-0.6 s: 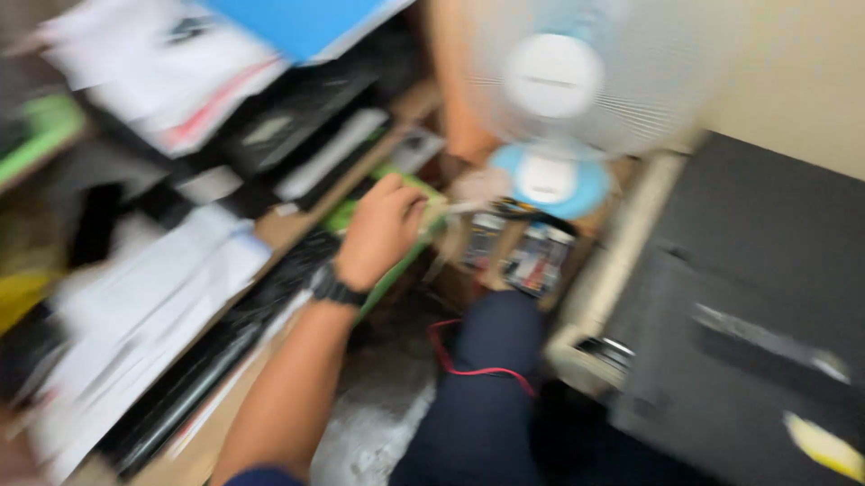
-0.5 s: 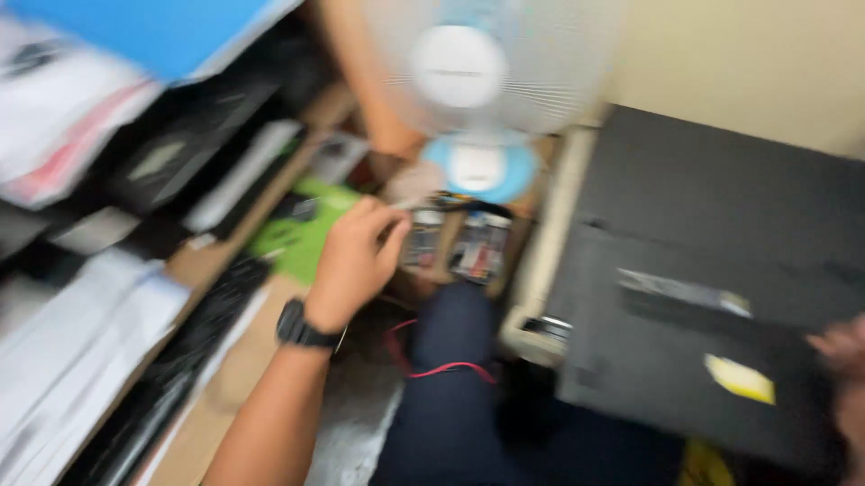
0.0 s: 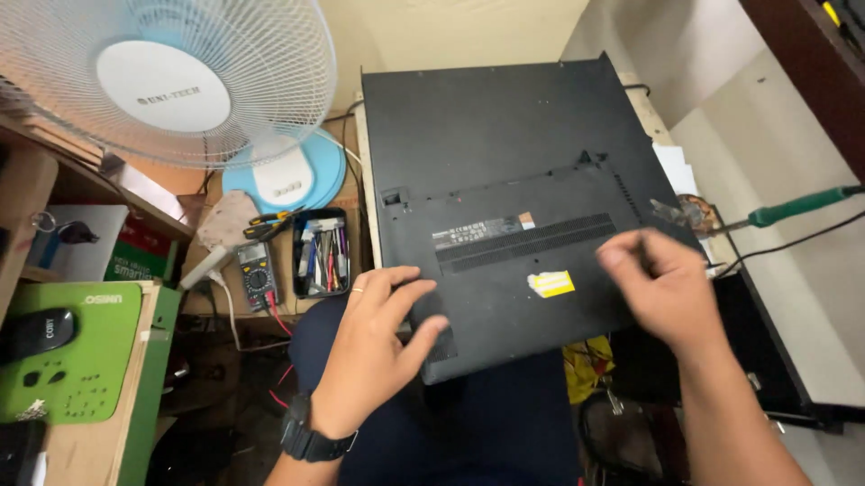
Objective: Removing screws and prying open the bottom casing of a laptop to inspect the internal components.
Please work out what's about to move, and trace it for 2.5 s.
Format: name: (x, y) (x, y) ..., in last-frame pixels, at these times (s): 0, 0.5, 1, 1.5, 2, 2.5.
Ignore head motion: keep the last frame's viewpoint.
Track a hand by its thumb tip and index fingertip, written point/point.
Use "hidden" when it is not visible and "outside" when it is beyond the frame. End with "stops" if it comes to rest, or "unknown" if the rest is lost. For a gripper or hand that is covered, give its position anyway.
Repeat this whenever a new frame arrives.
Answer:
black laptop bottom cover: (530, 263) (530, 263) (529, 263) (543, 267) (547, 266) (533, 266)
thin black pry tool: hidden (490, 374) (450, 427) (435, 421) (442, 416) (786, 269)
left hand: (440, 321)/(432, 285) (446, 388)/(441, 308) (437, 384)/(435, 305) (433, 384)/(436, 301) (419, 339)/(443, 301) (417, 327)/(437, 294)
right hand: (607, 254)/(602, 255) (506, 364)/(494, 343) (464, 381)/(447, 356) (466, 379)/(424, 354) (472, 376)/(443, 350) (758, 256)/(730, 238)

